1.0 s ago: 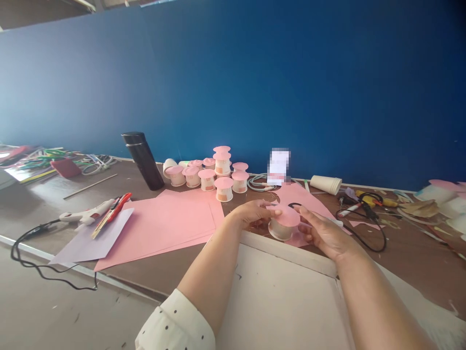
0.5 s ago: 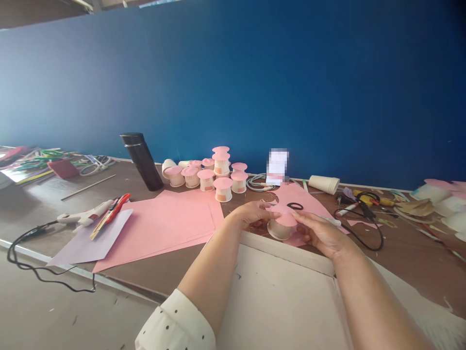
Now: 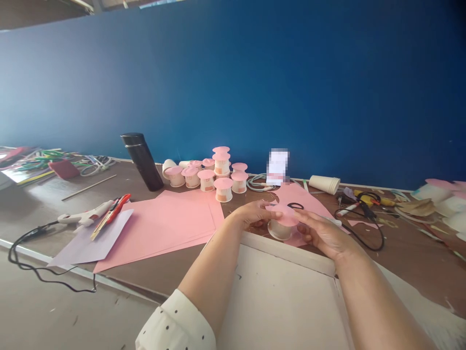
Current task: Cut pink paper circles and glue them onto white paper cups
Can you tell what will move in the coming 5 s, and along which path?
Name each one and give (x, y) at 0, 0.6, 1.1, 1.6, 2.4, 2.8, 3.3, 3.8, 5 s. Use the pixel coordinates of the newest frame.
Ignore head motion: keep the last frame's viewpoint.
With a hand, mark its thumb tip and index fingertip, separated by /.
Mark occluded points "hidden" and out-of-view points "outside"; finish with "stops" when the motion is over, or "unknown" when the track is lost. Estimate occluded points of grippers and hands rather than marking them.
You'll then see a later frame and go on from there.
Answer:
left hand: (285, 214)/(277, 206) (290, 220)/(280, 208) (281, 203)/(276, 208) (280, 201)/(275, 209) (281, 204)/(279, 207) (282, 204)/(279, 205) (285, 205)/(281, 207) (282, 206)/(279, 206) (283, 214)/(278, 204)
right hand: (293, 212)/(290, 209) (291, 218)/(289, 214) (292, 207)/(291, 214) (291, 207)/(291, 214) (285, 205)/(285, 211) (283, 202)/(281, 207) (284, 205)/(283, 209) (289, 206)/(288, 211) (291, 217)/(288, 212)

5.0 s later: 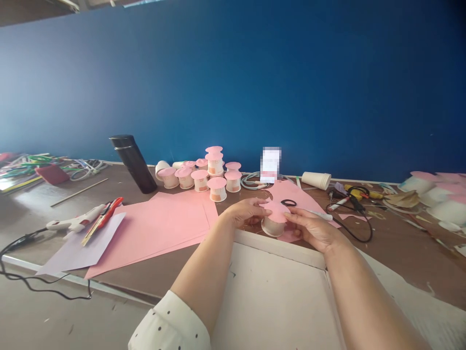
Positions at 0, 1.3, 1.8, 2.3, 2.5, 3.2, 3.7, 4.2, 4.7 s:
right hand: (283, 213)/(281, 208) (277, 214)/(274, 208) (276, 215)/(273, 208) (279, 215)/(275, 210) (280, 214)/(275, 210) (284, 209)/(280, 209) (282, 206)/(278, 206) (284, 200)/(281, 205) (283, 205)/(281, 203)

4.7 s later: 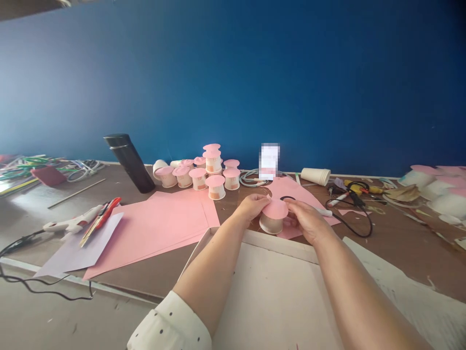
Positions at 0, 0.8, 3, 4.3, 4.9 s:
white paper cup with pink paper top: (273, 216) (274, 217) (269, 217) (272, 217) (266, 195)
left hand: (272, 199)/(271, 200) (273, 196)/(272, 202) (272, 222)/(273, 195) (266, 235)/(272, 208) (272, 200)/(267, 192)

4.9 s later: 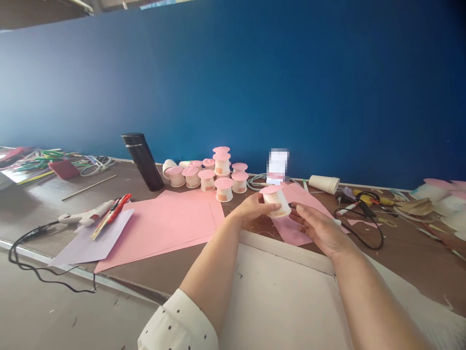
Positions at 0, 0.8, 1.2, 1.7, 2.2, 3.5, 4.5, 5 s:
white paper cup with pink paper top: (275, 200) (290, 195) (291, 197) (289, 197) (287, 200) (296, 203) stops
left hand: (281, 206)/(276, 197) (279, 199)/(280, 195) (276, 202)/(277, 203) (272, 203)/(274, 204) (275, 207)/(275, 206) (291, 213)/(287, 211) (313, 208)/(298, 193) (317, 210)/(303, 191)
right hand: (296, 204)/(289, 202) (298, 207)/(301, 201) (297, 207)/(304, 201) (296, 206)/(298, 202) (301, 201)/(297, 196) (313, 203)/(305, 191) (318, 198)/(297, 191) (327, 196)/(301, 188)

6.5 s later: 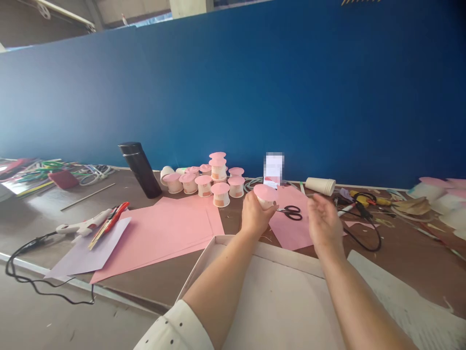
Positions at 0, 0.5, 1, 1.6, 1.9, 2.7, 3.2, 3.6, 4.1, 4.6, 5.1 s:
white paper cup with pink paper top: (266, 197) (275, 201) (270, 201) (269, 199) (268, 199) (270, 200) (270, 201) (272, 203) (274, 197) (275, 197) (281, 201)
left hand: (278, 206)/(262, 193) (284, 211)/(269, 195) (280, 210)/(268, 199) (280, 207)/(267, 199) (280, 208)/(267, 199) (287, 209)/(276, 200) (284, 210)/(276, 199) (286, 211)/(278, 201) (287, 208)/(271, 189) (286, 207)/(271, 189) (289, 212)/(277, 193)
right hand: (307, 200)/(309, 195) (273, 213)/(281, 188) (265, 220)/(270, 194) (265, 218)/(269, 197) (267, 217)/(270, 196) (276, 212)/(283, 192) (272, 214)/(275, 199) (272, 213)/(275, 198) (285, 214)/(296, 188) (276, 216)/(287, 190) (280, 213)/(288, 193)

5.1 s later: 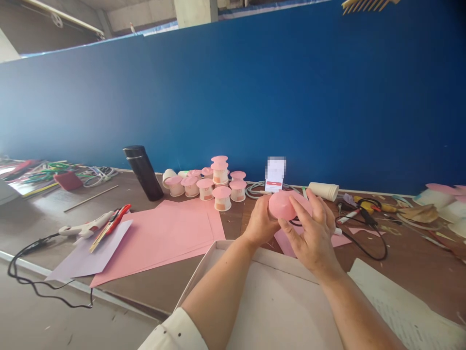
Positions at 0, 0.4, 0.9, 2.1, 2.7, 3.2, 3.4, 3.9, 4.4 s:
white paper cup with pink paper top: (282, 206) (284, 207) (268, 199) (253, 189) (188, 167) (184, 171) (185, 171) (185, 170) (191, 163)
left hand: (291, 218)/(279, 198) (292, 219)/(281, 199) (278, 209)/(263, 196) (263, 196)/(245, 185) (196, 169)/(185, 171) (194, 174)/(182, 175) (195, 176)/(182, 176) (193, 177)/(182, 177) (196, 169)/(187, 168)
right hand: (282, 219)/(290, 198) (284, 218)/(292, 197) (294, 213)/(310, 194) (290, 213)/(296, 201) (276, 218)/(279, 208) (268, 222)/(271, 215) (268, 222)/(270, 216) (268, 223)/(270, 216) (266, 227)/(269, 221)

